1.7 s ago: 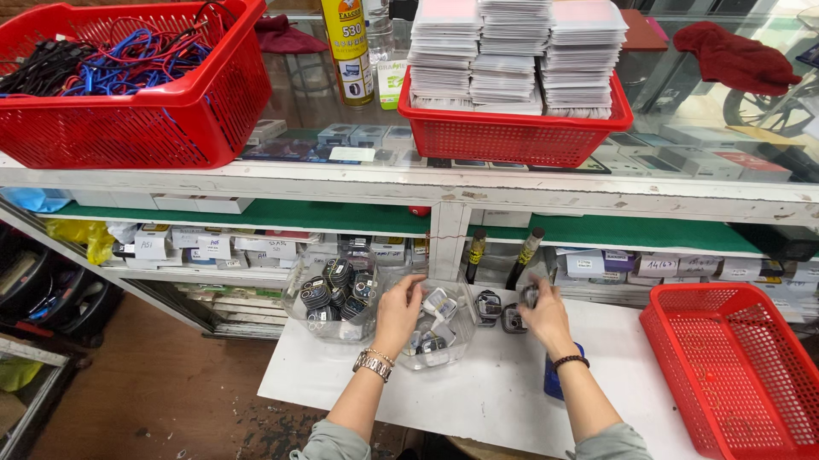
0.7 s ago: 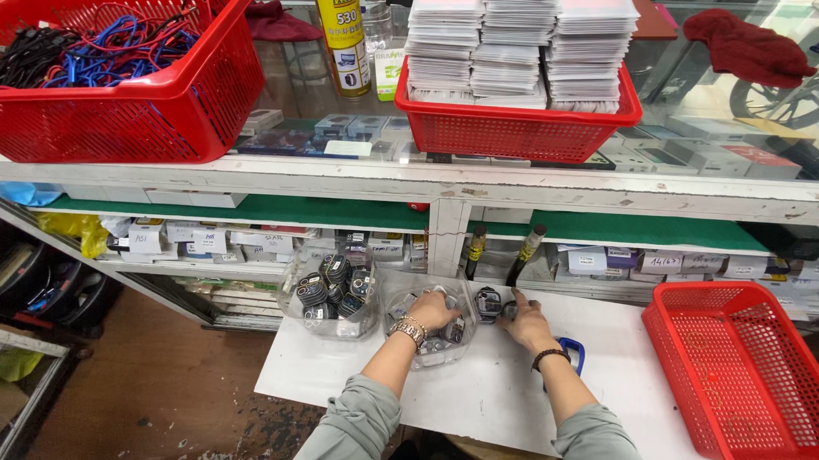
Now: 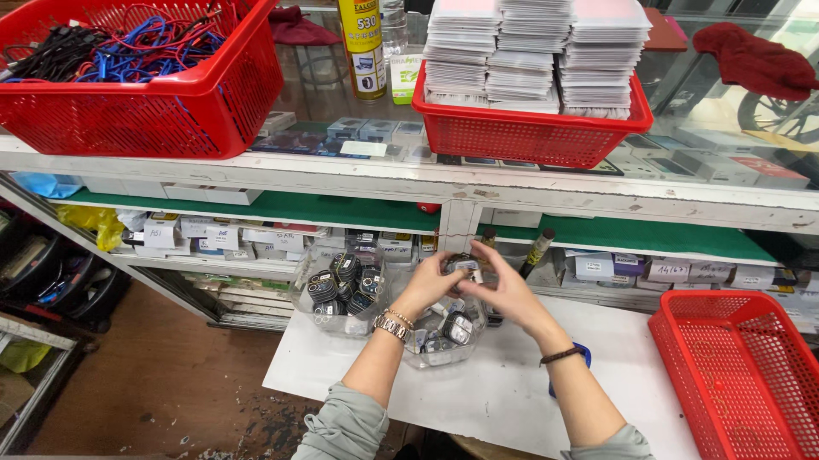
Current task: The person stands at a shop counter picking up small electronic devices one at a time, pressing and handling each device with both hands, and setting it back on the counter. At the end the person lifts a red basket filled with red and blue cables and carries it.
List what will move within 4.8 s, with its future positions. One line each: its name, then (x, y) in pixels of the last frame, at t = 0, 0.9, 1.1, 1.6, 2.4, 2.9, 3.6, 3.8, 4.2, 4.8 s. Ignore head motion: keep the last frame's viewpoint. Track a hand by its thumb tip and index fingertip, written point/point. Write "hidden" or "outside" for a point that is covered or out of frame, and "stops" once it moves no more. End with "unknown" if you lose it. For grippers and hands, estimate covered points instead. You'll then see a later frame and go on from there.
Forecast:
clear plastic tub of silver devices: (442, 328) (442, 328) (442, 328) (442, 328) (442, 328) (444, 321) (458, 317) (448, 288) (384, 232) (357, 120)
small black and silver device bundle: (462, 268) (476, 263) (439, 280) hidden hidden hidden hidden hidden hidden hidden
small black and silver device bundle: (494, 314) (494, 314) (494, 314) (492, 308) (443, 328) hidden hidden hidden hidden hidden
left hand: (469, 275)/(462, 259) (461, 261)/(463, 255) (449, 279)/(448, 257) (425, 320)/(427, 312) (429, 274)/(429, 272) (405, 290)/(395, 271) (398, 276)/(403, 259) (388, 274)/(378, 241) (394, 267)/(322, 229) (362, 156)/(298, 133)
right hand: (473, 280)/(482, 244) (465, 279)/(485, 237) (470, 266)/(483, 233) (484, 312)/(492, 281) (445, 324)/(435, 310) (470, 290)/(488, 266) (515, 259)/(507, 260) (506, 231)/(497, 237) (457, 168)/(447, 181) (435, 148)/(448, 116)

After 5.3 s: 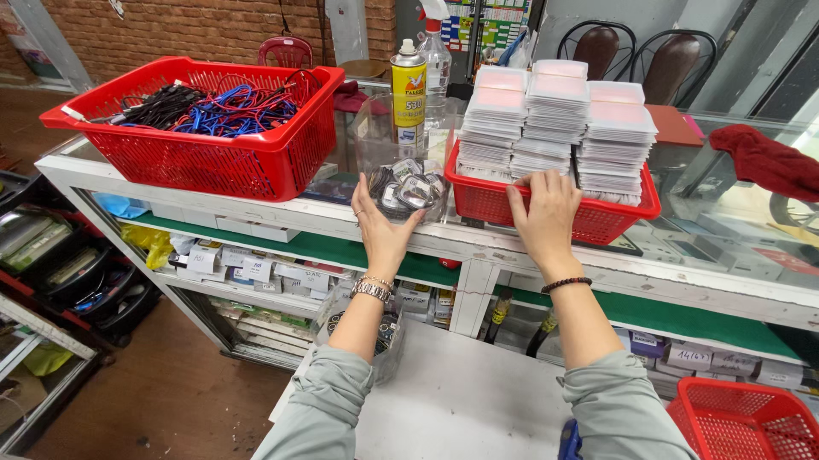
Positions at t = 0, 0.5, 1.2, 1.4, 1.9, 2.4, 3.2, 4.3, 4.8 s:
red basket of cables: (205, 130) (205, 130) (205, 130) (205, 130) (205, 130) (221, 134) (199, 171) (217, 248) (281, 292)
clear plastic tub of black devices: (380, 335) (380, 335) (374, 333) (370, 331) (360, 333) stops
left hand: (424, 213)/(359, 173) (343, 280)/(309, 267) (347, 327)/(342, 312) (338, 303)/(320, 295) (300, 219)/(292, 202) (257, 222)/(248, 210) (73, 236)/(131, 218) (114, 305)/(107, 281) (168, 343)/(166, 309)
right hand: (509, 188)/(521, 188) (489, 233)/(493, 236) (408, 325)/(408, 317) (399, 315)/(426, 308) (328, 163)/(319, 158) (259, 161)/(256, 166) (314, 148)/(314, 147) (342, 226)/(337, 199) (393, 248)/(401, 244)

